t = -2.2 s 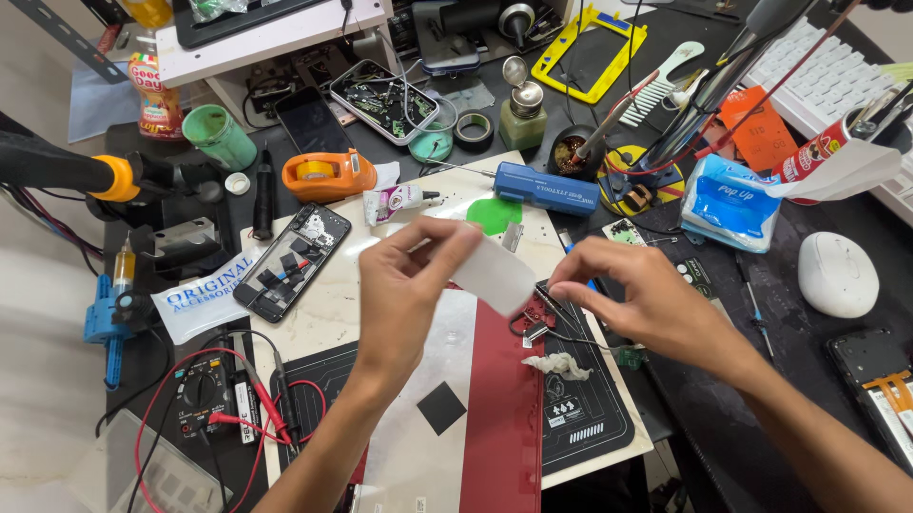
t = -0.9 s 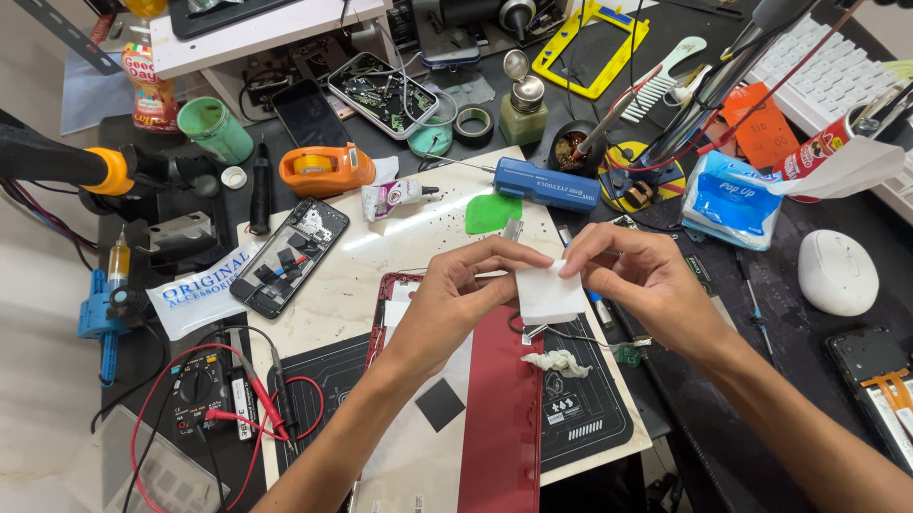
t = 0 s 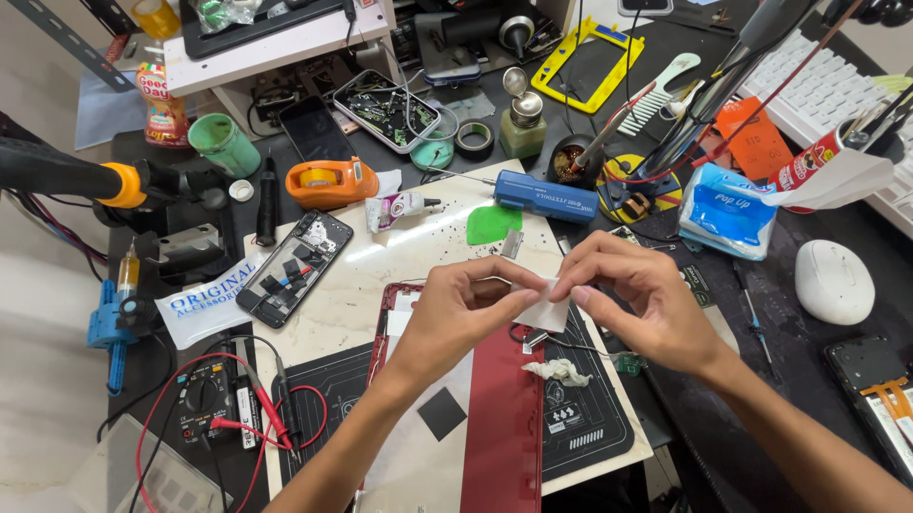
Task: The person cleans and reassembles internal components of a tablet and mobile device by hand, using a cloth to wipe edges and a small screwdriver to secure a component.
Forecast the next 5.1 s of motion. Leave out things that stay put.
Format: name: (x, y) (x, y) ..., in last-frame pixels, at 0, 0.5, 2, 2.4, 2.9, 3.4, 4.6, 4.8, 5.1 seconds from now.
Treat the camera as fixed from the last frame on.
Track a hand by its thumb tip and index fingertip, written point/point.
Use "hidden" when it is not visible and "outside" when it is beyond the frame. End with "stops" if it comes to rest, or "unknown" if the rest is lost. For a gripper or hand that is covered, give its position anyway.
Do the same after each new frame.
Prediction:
white cleaning tissue: (544, 309) (540, 287) (527, 95) stops
left hand: (528, 298)/(540, 288) (530, 291)/(524, 246) (374, 325)/(382, 325) (367, 326)/(372, 323) (377, 331)/(382, 324) (369, 328)/(374, 322) (363, 292)/(367, 283) (367, 296)/(374, 285) (378, 298)/(378, 280)
right hand: (577, 297)/(559, 297) (554, 286)/(546, 264) (530, 120)/(520, 95) (537, 117)/(523, 94) (539, 112)/(526, 96) (541, 116)/(526, 99) (552, 122)/(536, 111) (551, 122)/(534, 110) (544, 119)/(529, 104)

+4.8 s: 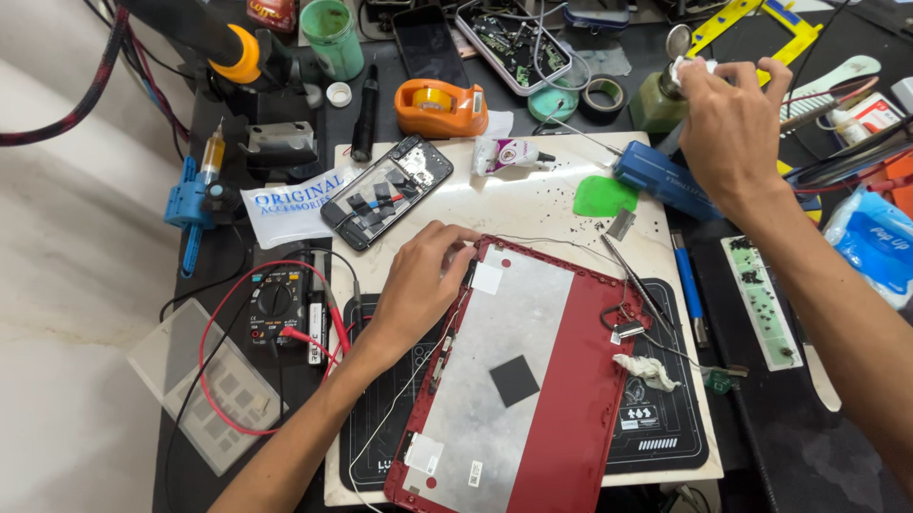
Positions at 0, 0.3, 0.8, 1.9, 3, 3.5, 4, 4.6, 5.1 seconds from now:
white cleaning tissue: (688, 70) (687, 70) (686, 71) (489, 255) (514, 261) (563, 253) (545, 253) (559, 261) (595, 270)
thin antenna cable: (528, 237) (528, 237) (528, 237) (481, 270) (489, 269) (506, 255) (503, 257) (517, 253) (535, 253)
left hand: (471, 251)/(477, 241) (479, 255)/(480, 237) (479, 261)/(486, 248) (484, 277)/(470, 256) (473, 275)/(473, 261) (476, 274)/(477, 256) (489, 264)/(485, 264) (516, 266)/(517, 245) (506, 249)/(515, 254)
right hand: (706, 107)/(692, 88) (703, 101)/(691, 80) (696, 105)/(687, 77) (493, 266)/(488, 273) (516, 260)/(517, 264) (549, 247)/(552, 249) (530, 255)/(533, 255) (547, 258)/(545, 252) (576, 259)/(576, 259)

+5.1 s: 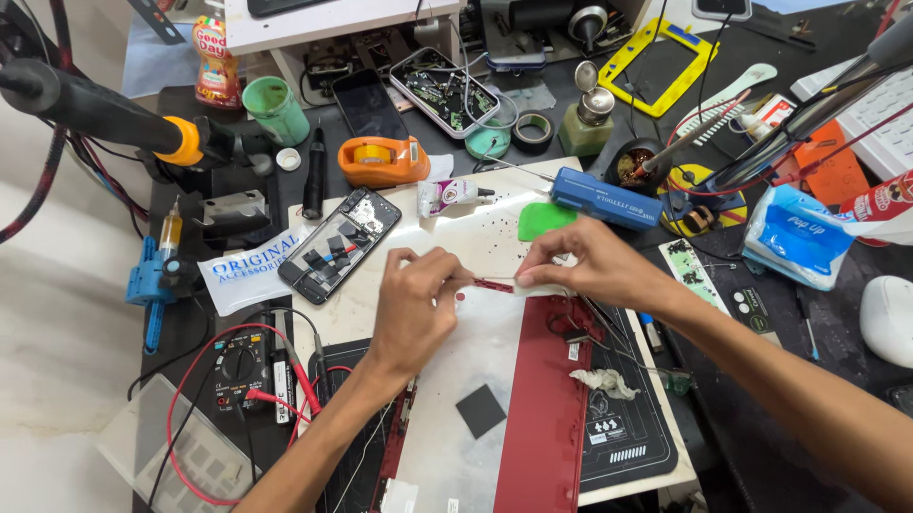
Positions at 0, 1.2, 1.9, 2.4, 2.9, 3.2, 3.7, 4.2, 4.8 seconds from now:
white cleaning tissue: (542, 289) (554, 229) (503, 279) (517, 271) (526, 249) (519, 241) (516, 216) (485, 316) (480, 318)
thin antenna cable: (495, 278) (503, 278) (478, 276) (486, 270) (481, 262) (474, 265) (475, 252) (469, 257) (476, 257)
left hand: (455, 280)/(464, 284) (469, 290)/(468, 285) (471, 288)/(469, 278) (472, 278)/(470, 273) (439, 303)/(438, 297) (439, 313)/(437, 302) (437, 311)/(433, 306) (428, 308)/(425, 305) (427, 313)/(423, 311)
right hand: (523, 282)/(525, 281) (571, 228)/(536, 222) (499, 297)/(487, 282) (508, 272)/(498, 254) (522, 248)/(509, 229) (515, 241)/(503, 223) (514, 213)/(504, 196) (483, 310)/(471, 306) (477, 311)/(464, 296)

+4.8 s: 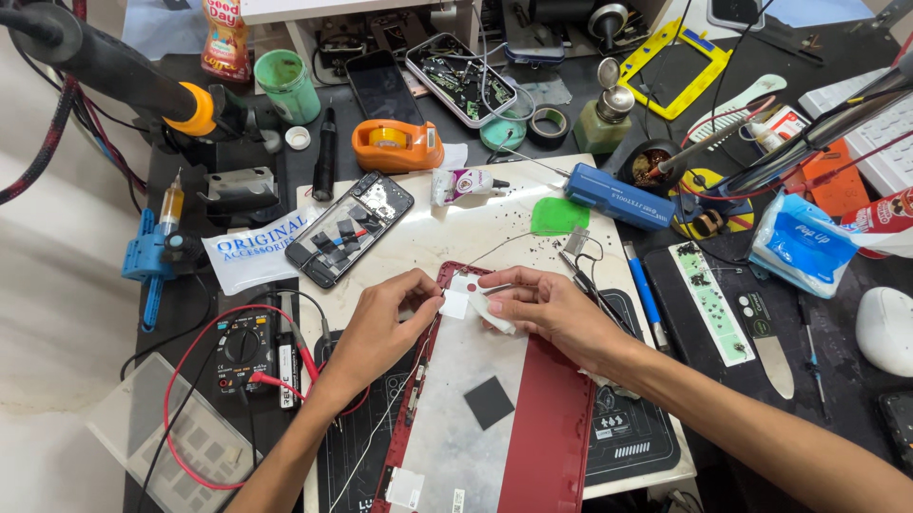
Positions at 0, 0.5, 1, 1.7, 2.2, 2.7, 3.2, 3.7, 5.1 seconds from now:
white cleaning tissue: (492, 311) (492, 315) (488, 309) (490, 304) (489, 307) (480, 327) (445, 355) (439, 350) (429, 352)
thin antenna cable: (492, 249) (481, 248) (489, 264) (471, 242) (480, 245) (472, 248) (475, 252) (474, 252) (477, 243)
left hand: (439, 303)/(435, 301) (436, 297)/(431, 295) (448, 309)/(443, 305) (423, 292)/(417, 292) (439, 302)/(437, 305) (438, 302)/(437, 301) (440, 308)/(439, 306) (439, 308)/(440, 304) (422, 383)/(413, 372)
right hand: (492, 304)/(477, 288) (494, 303)/(482, 302) (492, 301)/(483, 300) (493, 299)/(482, 298) (492, 301)/(483, 302) (489, 318)/(476, 315) (452, 346)/(444, 348) (448, 348)/(442, 344) (430, 361)/(440, 364)

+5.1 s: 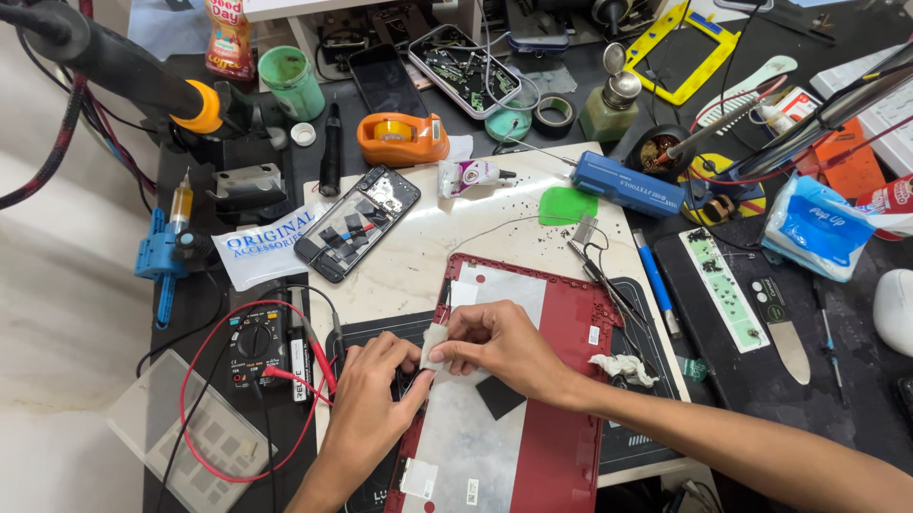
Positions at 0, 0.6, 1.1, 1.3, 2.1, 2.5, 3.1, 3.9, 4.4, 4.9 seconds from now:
white cleaning tissue: (434, 345) (437, 347) (438, 347) (438, 346) (439, 344) (437, 344) (445, 335) (477, 253) (507, 208) (512, 222)
thin antenna cable: (478, 235) (476, 234) (477, 234) (477, 234) (477, 236) (477, 235) (478, 241) (457, 308) (468, 293) (478, 277)
left hand: (428, 375)/(419, 365) (429, 374)/(420, 364) (429, 375)/(420, 363) (429, 374)/(421, 362) (430, 376)/(423, 362) (432, 374)/(425, 359) (436, 375)/(429, 367) (436, 372)/(429, 366) (434, 373)/(426, 369) (454, 328)/(435, 323)
right hand: (434, 353)/(445, 357) (437, 353)/(444, 355) (439, 353)/(446, 355) (440, 352)/(449, 355) (443, 348)/(450, 357) (441, 349)/(448, 356) (448, 339)/(455, 347) (479, 257)/(476, 261) (508, 211)/(501, 218) (514, 221)/(517, 234)

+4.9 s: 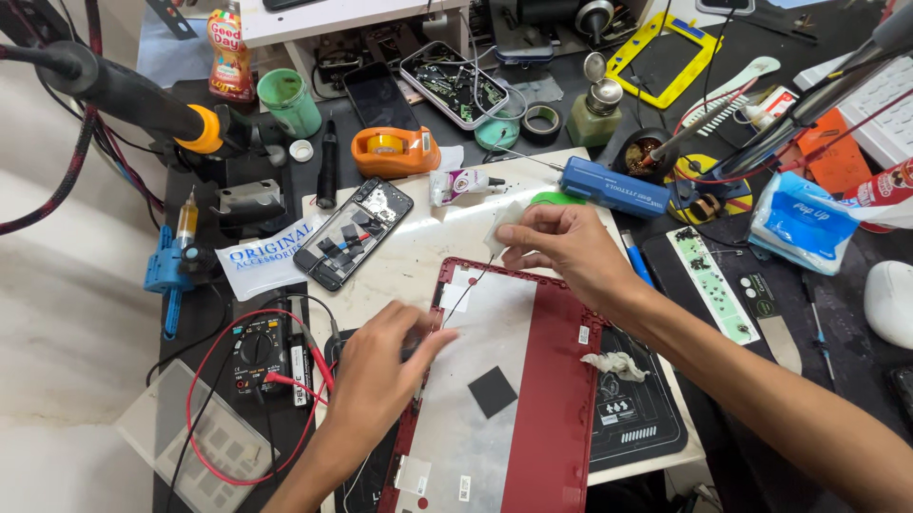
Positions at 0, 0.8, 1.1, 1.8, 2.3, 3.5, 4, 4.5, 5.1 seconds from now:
white cleaning tissue: (504, 232) (522, 248) (557, 269) (589, 248) (540, 257) (508, 275) (515, 265) (539, 262) (564, 243)
thin antenna cable: (472, 286) (509, 283) (503, 236) (534, 242) (529, 255) (500, 269) (487, 267) (488, 260) (498, 245)
left hand: (450, 336)/(431, 332) (499, 299)/(498, 294) (471, 266)/(476, 272) (513, 254)/(510, 259) (526, 265)/(520, 263) (489, 270)/(482, 268) (450, 273)/(450, 273) (425, 267)/(427, 275) (433, 256)/(431, 265)
right hand: (505, 232)/(509, 244) (526, 258)/(528, 264) (559, 275)/(557, 275) (609, 251)/(599, 240) (564, 262)/(543, 236) (513, 280)/(514, 268) (521, 270)/(520, 262) (541, 263)/(538, 260) (573, 244)/(561, 239)

